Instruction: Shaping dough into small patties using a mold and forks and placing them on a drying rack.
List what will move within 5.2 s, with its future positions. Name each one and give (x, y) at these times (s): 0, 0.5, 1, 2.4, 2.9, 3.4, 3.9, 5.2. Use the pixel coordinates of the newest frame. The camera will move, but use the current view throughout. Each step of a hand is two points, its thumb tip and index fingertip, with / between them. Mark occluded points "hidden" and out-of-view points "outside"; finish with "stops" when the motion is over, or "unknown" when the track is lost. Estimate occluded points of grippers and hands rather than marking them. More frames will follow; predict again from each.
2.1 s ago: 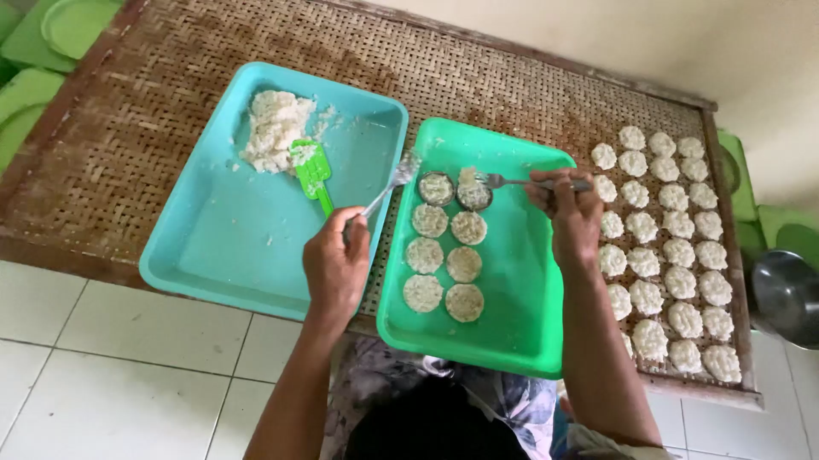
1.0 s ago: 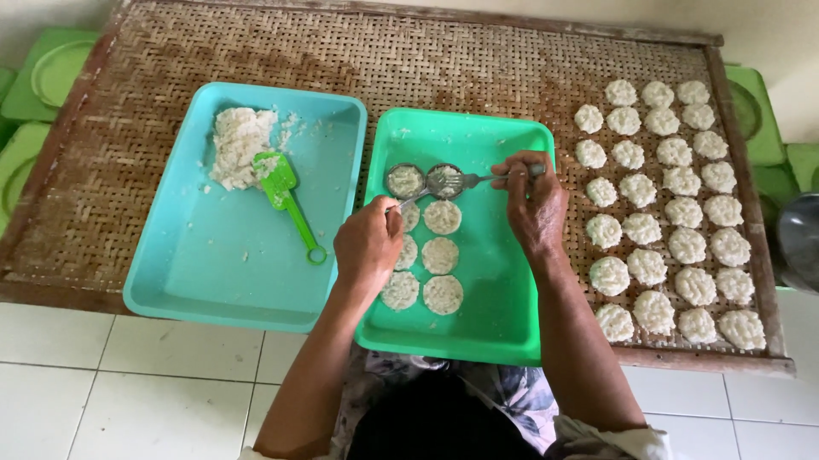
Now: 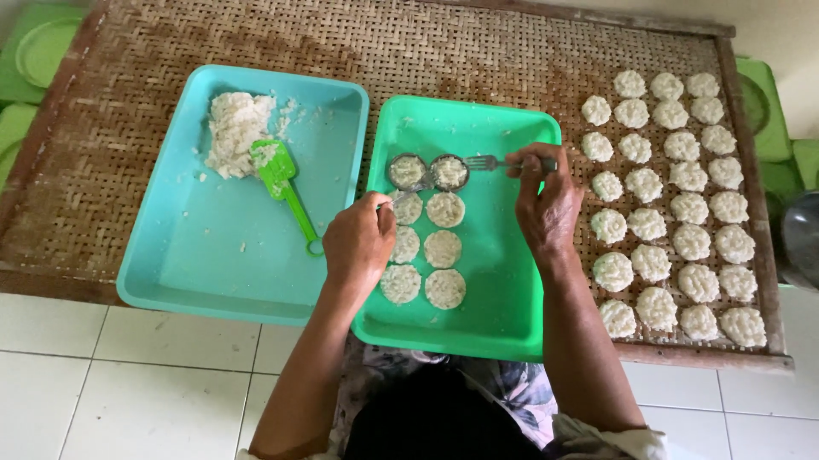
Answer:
metal fork: (412, 190) (416, 200) (412, 194) (412, 194) (393, 176) (349, 183) (295, 191) (301, 194)
metal fork: (504, 164) (499, 169) (495, 168) (501, 165) (495, 142) (380, 174) (286, 236) (282, 235)
metal ring mold: (407, 171) (407, 171) (407, 171) (407, 171) (407, 171) (407, 171) (407, 171) (473, 251)
left hand: (386, 211)/(389, 209) (393, 216)/(395, 216) (388, 212)/(390, 212) (389, 212)/(391, 212) (370, 202)/(375, 198) (358, 193)/(370, 210) (286, 238)/(307, 232) (288, 241)/(302, 228)
right hand: (533, 156)/(520, 159) (530, 156)/(518, 161) (529, 153)/(517, 156) (531, 154)/(519, 157) (528, 145)/(510, 147) (374, 241)/(354, 240) (405, 144)/(394, 141) (478, 236)/(473, 228)

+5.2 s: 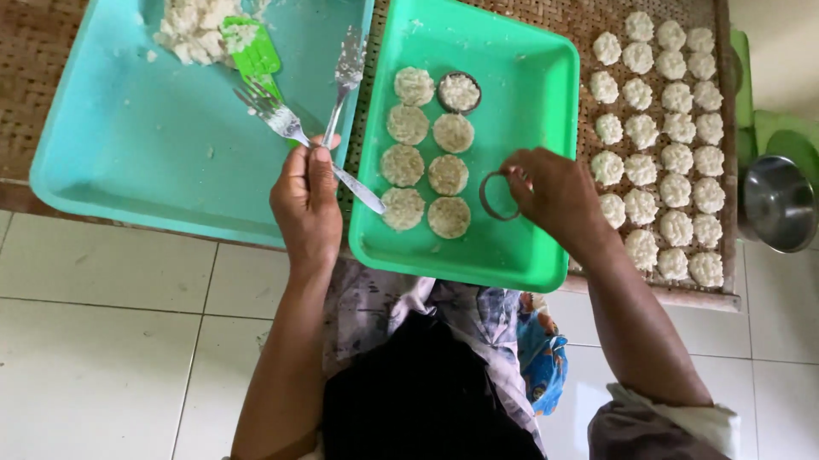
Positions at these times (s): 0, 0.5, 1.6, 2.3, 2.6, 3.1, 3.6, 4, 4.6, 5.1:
metal fork: (340, 97) (350, 98) (355, 85) (360, 86) (360, 87) (351, 81) (196, 81) (181, 74) (190, 70) (182, 70)
metal fork: (310, 146) (319, 146) (322, 134) (325, 133) (325, 134) (317, 130) (192, 144) (182, 140) (188, 136) (181, 139)
metal ring mold: (503, 194) (493, 222) (503, 216) stops
metal ring mold: (458, 92) (458, 92) (465, 77) (515, 139) (506, 163) (498, 162) (500, 167) stops
green plastic spatula: (260, 70) (260, 70) (260, 70) (260, 70) (260, 70) (260, 70) (260, 70) (252, 56) (291, 51) (257, 42)
left hand: (318, 154)/(332, 141) (328, 154)/(342, 146) (336, 144)/(343, 129) (332, 143)/(344, 130) (333, 144)/(342, 133) (328, 142)/(338, 134) (194, 143)/(225, 147) (191, 144)/(209, 138) (194, 142)/(213, 132) (192, 146)/(214, 145)
right hand: (514, 179)/(508, 170) (511, 209)/(504, 201) (449, 89)/(453, 39) (496, 146)/(500, 98) (493, 168)/(499, 127) (502, 163)/(496, 130) (340, 113)/(324, 93) (280, 113)/(262, 73) (325, 68)/(314, 52) (288, 71)/(272, 38)

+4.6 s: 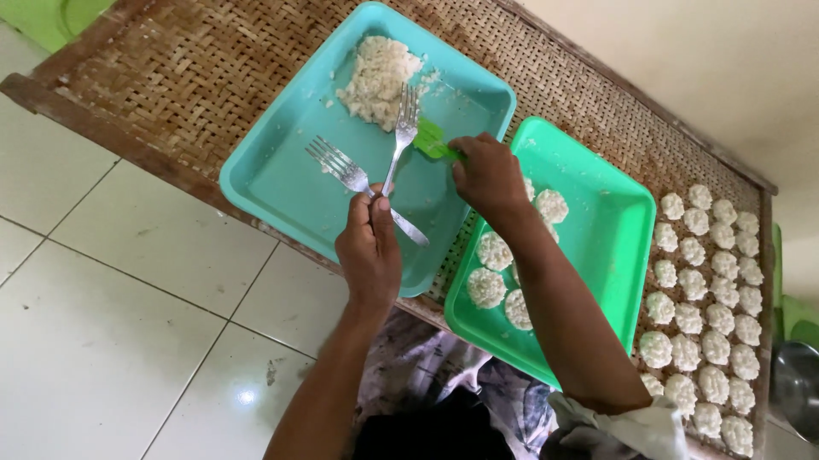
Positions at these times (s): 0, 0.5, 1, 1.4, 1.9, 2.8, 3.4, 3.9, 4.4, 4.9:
metal fork: (399, 148) (393, 146) (390, 147) (512, 233) (582, 345) (579, 352) (449, 167) (388, 114) (384, 103) (384, 101)
metal fork: (371, 193) (365, 193) (364, 197) (461, 257) (546, 347) (543, 352) (409, 205) (365, 156) (360, 151) (361, 149)
green plastic spatula: (438, 144) (426, 134) (493, 140) (638, 320) (659, 381) (670, 383) (675, 212) (467, 91) (445, 107) (433, 103)
small lump of white dough: hidden hidden (446, 86) (575, 265) (576, 333) (561, 337) stops
left hand: (378, 200)/(386, 195) (374, 202)/(383, 204) (376, 205)/(384, 211) (470, 270)/(475, 261) (550, 365)/(541, 360) (547, 367)/(539, 366) (424, 214)/(423, 205) (372, 160)/(376, 158) (369, 157)/(378, 151) (368, 153)/(377, 147)
right hand: (458, 165)/(452, 150) (436, 160)/(436, 134) (505, 181)/(511, 149) (644, 356)/(655, 331) (665, 421)/(668, 398) (669, 429)/(679, 397) (669, 264)/(704, 237) (495, 127)/(487, 105) (468, 135)/(462, 117) (452, 127)/(450, 111)

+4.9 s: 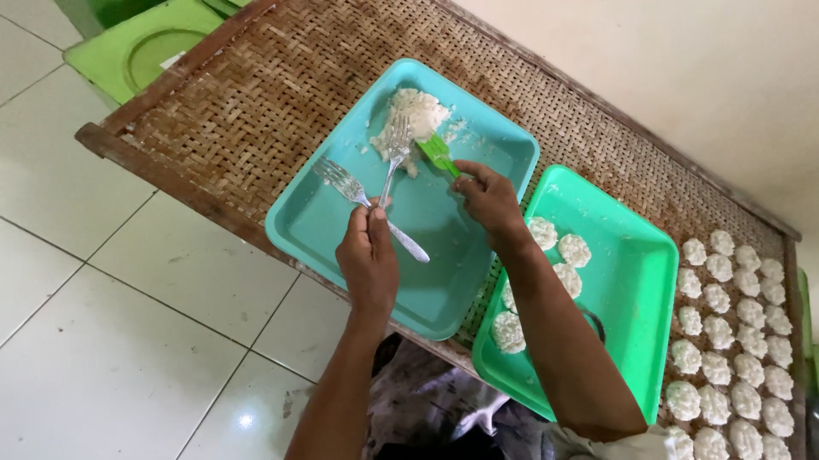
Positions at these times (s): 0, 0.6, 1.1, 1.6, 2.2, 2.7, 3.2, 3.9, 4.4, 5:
metal fork: (393, 164) (387, 169) (461, 217) (616, 377) (617, 385) (584, 345) (432, 295) (504, 308) (595, 407) (581, 372)
metal fork: (370, 207) (365, 212) (418, 249) (577, 381) (583, 388) (540, 365) (392, 327) (465, 354) (631, 430) (717, 439)
green plastic spatula: (442, 158) (466, 144) (623, 290) (645, 390) (654, 401) (660, 367) (463, 164) (454, 186) stops
small lump of white dough: hidden (444, 105) (586, 241) (606, 345) (611, 356) (588, 359) stops
left hand: (377, 212)/(386, 204) (373, 214)/(383, 210) (427, 258)/(435, 267) (582, 388)/(576, 390) (590, 398)/(574, 399) (548, 368)/(543, 382) (401, 338)/(414, 328) (476, 373)/(482, 360) (565, 444)/(563, 430) (551, 382)/(562, 361)
right hand: (460, 180)/(458, 165) (487, 188)/(487, 164) (648, 348)/(654, 318) (680, 443)/(679, 417) (691, 454)/(692, 430) (691, 422)/(700, 391) (491, 199)/(494, 178) (544, 450)/(518, 404) outside outside

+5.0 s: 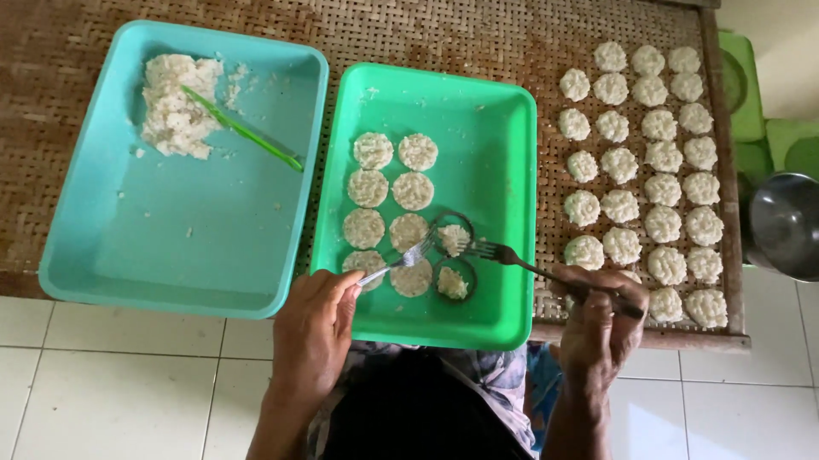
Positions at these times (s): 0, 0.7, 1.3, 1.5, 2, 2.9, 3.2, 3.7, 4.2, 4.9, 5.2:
metal fork: (388, 268) (412, 253) (419, 242) (419, 243) (421, 246) (416, 253) (417, 258) (403, 258) (413, 265) stops
metal fork: (544, 272) (504, 241) (504, 242) (504, 241) (506, 246) (502, 259) (536, 260) (516, 268) (500, 258) stops
left hand: (356, 293)/(357, 268) (384, 270)/(390, 259) (390, 262)/(396, 249) (395, 261)/(399, 248) (392, 265)/(394, 253) (387, 273)/(389, 262) (389, 277)/(394, 265) (376, 279)/(380, 266) (384, 284)/(388, 274) stops
right hand: (598, 295)/(601, 278) (542, 259)/(524, 256) (539, 264)/(523, 260) (536, 266)/(519, 262) (535, 271)/(518, 266) (524, 274)/(508, 270) (579, 275)/(559, 265) (552, 272)/(533, 268) (532, 263)/(521, 261) (535, 259)/(524, 261) (533, 256)/(527, 258)

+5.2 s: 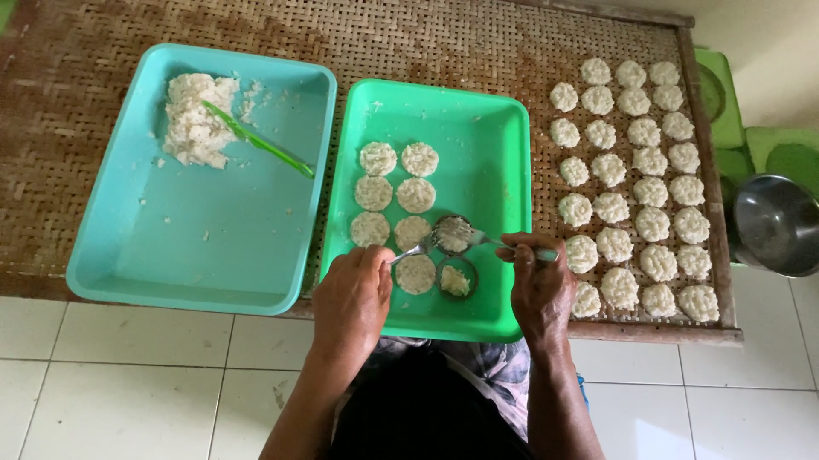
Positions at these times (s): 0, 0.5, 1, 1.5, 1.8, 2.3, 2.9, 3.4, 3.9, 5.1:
metal fork: (499, 243) (507, 242) (526, 253) (514, 255) (504, 250) (500, 239) (491, 249) (493, 246) (511, 247) (504, 245)
right hand: (525, 244)/(519, 245) (539, 247)/(527, 244) (563, 260)/(547, 254) (552, 260)/(530, 256) (541, 257)/(521, 251) (536, 243)/(521, 240) (516, 244)/(507, 247) (519, 242)/(510, 244) (545, 247)/(532, 247) (538, 247)/(516, 245)

